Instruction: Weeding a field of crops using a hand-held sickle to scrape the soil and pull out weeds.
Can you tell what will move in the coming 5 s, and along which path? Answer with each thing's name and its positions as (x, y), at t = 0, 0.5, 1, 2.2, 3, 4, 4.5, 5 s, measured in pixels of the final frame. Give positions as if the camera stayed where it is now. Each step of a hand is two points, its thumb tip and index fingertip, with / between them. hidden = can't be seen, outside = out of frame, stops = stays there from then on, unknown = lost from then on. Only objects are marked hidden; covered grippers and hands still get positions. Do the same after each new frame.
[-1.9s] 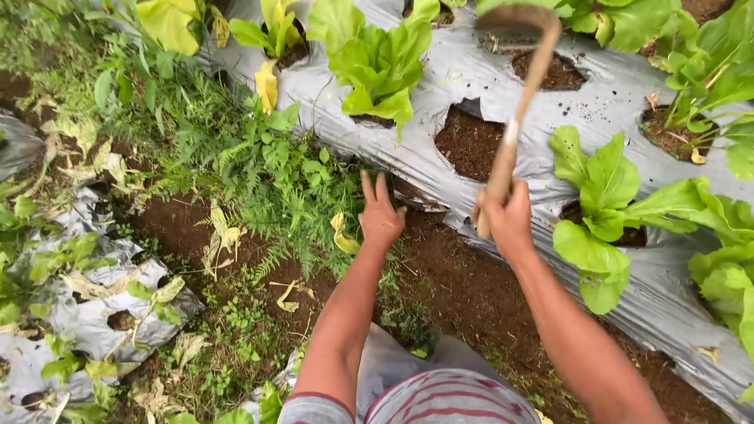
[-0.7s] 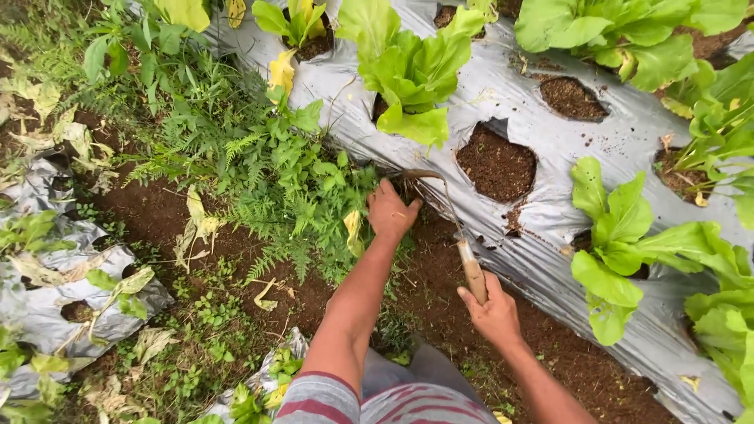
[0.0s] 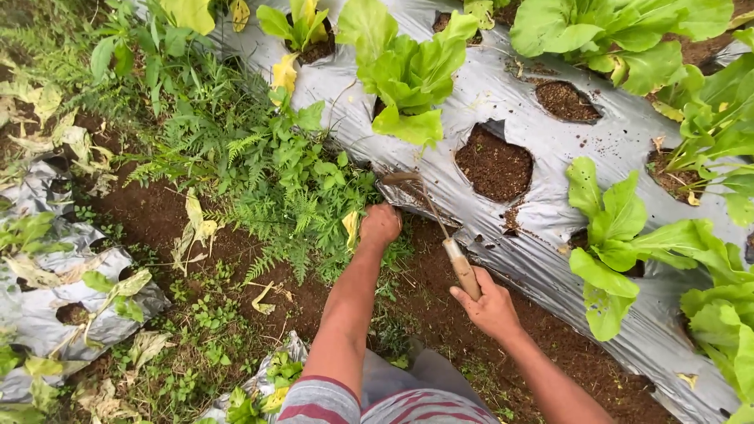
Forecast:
sickle with wooden handle: (445, 233) (456, 232) (469, 249) (460, 254) (433, 246) (448, 265) (442, 267) (409, 217)
left hand: (389, 220)/(384, 220) (397, 225)/(392, 230) (395, 245)/(390, 244) (381, 236)/(382, 236) (369, 227)/(372, 222) (369, 254)/(362, 222) (339, 229)/(350, 221) (351, 205)/(356, 192)
right hand: (449, 294)/(461, 275) (460, 288)/(476, 274) (477, 307)/(492, 292) (464, 307)/(473, 293) (433, 301)/(446, 287) (451, 323)/(460, 310) (446, 325)/(455, 316) (405, 275)/(421, 259)

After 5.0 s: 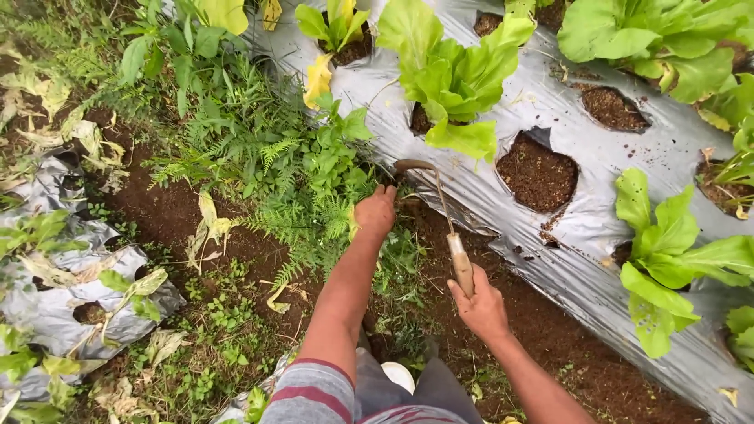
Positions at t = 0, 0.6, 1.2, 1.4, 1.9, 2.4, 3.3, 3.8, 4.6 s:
sickle with wooden handle: (450, 226) (441, 232) (457, 237) (451, 242) (440, 239) (450, 253) (460, 246) (466, 254) (439, 251)
left hand: (385, 210)/(388, 197) (376, 212)/(380, 206) (392, 194)/(396, 184) (391, 192)/(392, 192) (381, 215)/(384, 207) (379, 223)/(384, 215) (371, 218)/(381, 214) (420, 207)/(400, 194) (365, 220)/(371, 215)
right hand: (447, 286)/(461, 270) (439, 288)/(454, 274) (441, 296)/(454, 280) (435, 299)/(452, 284) (427, 293)/(445, 280) (433, 309)/(449, 297) (448, 303)/(457, 293) (451, 311)/(462, 297) (428, 304)/(444, 296)

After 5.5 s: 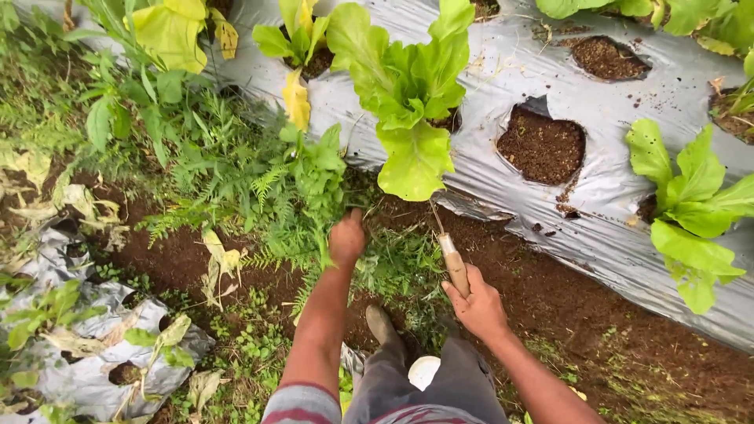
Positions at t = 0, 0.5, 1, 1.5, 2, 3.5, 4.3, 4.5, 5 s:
sickle with wooden handle: (442, 232) (452, 240) (474, 241) (496, 241) (456, 237) (462, 235) (420, 218) (414, 207) (402, 205)
bunch of green weeds: (318, 181) (318, 181) (318, 181) (318, 181) (318, 181) (327, 186) (288, 217) (289, 226) (293, 231)
left hand: (359, 229)/(359, 221) (377, 216)/(365, 206) (391, 207)/(382, 222) (418, 207)/(415, 213) (406, 214)/(409, 226) (363, 241)/(368, 214) (338, 210)/(336, 194) (336, 213)/(339, 205) (340, 212)/(342, 208)
right hand: (445, 286)/(458, 271) (455, 298)/(469, 282) (474, 301)/(485, 285) (489, 302)/(501, 290) (460, 294)/(473, 278) (471, 297)/(480, 284) (434, 276)/(442, 263) (417, 269)/(430, 251) (405, 265)/(419, 251)

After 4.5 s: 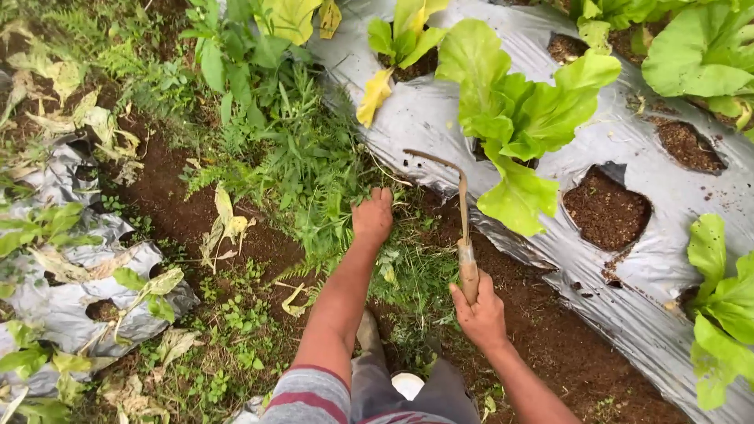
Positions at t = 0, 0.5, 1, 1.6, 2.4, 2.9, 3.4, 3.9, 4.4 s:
sickle with wooden handle: (464, 227) (453, 222) (435, 220) (454, 234) (462, 240) (473, 245) (450, 234) (431, 224) (424, 222)
bunch of green weeds: (337, 212) (335, 217) (334, 221) (328, 246) (353, 242) (347, 252) (336, 264) (335, 268) (331, 274)
left hand: (379, 211)/(384, 204) (379, 209)/(382, 207) (377, 208)/(380, 206) (367, 249)/(375, 234) (405, 237)/(407, 229) (398, 252)/(401, 242) (380, 260)/(384, 253) (386, 257)/(381, 251) (390, 263)/(380, 251)
right hand: (453, 289)/(467, 274) (441, 281)/(457, 271) (428, 278)/(441, 271) (448, 292)/(454, 287) (456, 295)/(467, 281) (466, 296)/(473, 289) (444, 281)/(449, 276) (426, 270)/(431, 266) (422, 267)/(431, 265)

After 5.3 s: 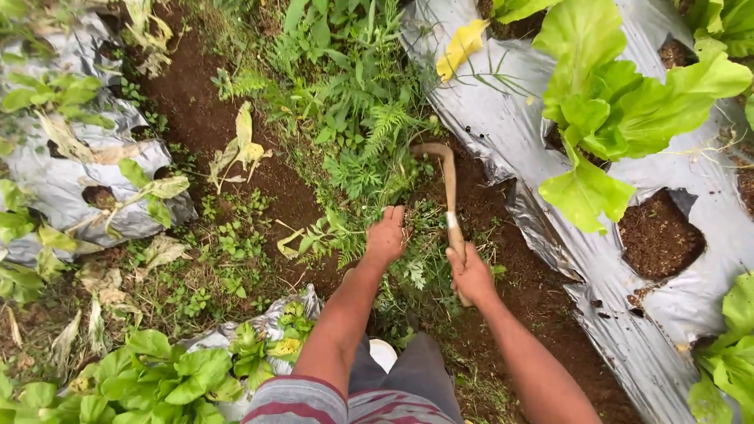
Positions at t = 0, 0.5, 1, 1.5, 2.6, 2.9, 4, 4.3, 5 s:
sickle with wooden handle: (451, 207) (456, 219) (456, 245) (460, 242) (459, 188) (449, 197) (435, 226) (431, 179) (432, 189)
bunch of green weeds: (353, 238) (353, 238) (365, 238) (356, 240) (341, 251) (338, 248) stops
left hand: (401, 236)/(402, 220) (406, 231)/(398, 220) (401, 239)/(423, 186) (397, 233)/(404, 226) (377, 238)/(383, 231) (372, 240)/(382, 232) (366, 238)/(374, 225) stops
right hand: (449, 251)/(455, 252) (456, 266)/(461, 267) (463, 294)/(463, 290) (465, 287)/(467, 288) (444, 238)/(449, 239) (444, 243)/(450, 242) (450, 264)/(456, 262) (428, 224)/(435, 224) (424, 238)/(439, 230)

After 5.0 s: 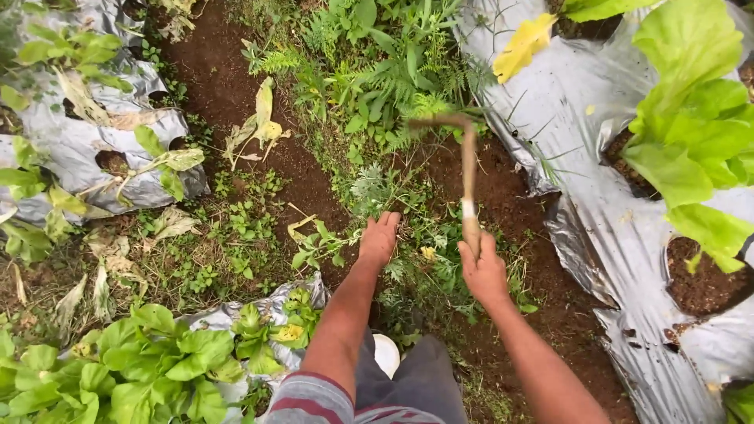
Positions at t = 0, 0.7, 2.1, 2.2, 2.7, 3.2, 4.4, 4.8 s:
sickle with wooden handle: (468, 192) (430, 214) (458, 226) (459, 222) (472, 225) (476, 248) (521, 273) (517, 270)
bunch of green weeds: (353, 238) (364, 240) (363, 229) (364, 229) (367, 237) (365, 265) (415, 286) (414, 289)
left hand: (389, 234)/(398, 223) (399, 247)/(412, 217) (405, 238)/(406, 211) (407, 241)/(407, 213) (404, 246)/(410, 231) (407, 269)/(411, 259) (456, 289)/(461, 278) (455, 291)/(459, 279)
right hand: (455, 244)/(470, 237) (447, 257)/(455, 249) (470, 270)/(480, 263) (468, 267)/(475, 259) (476, 276)/(484, 268) (488, 297)/(492, 286) (526, 326)/(529, 316) (526, 314)/(528, 305)

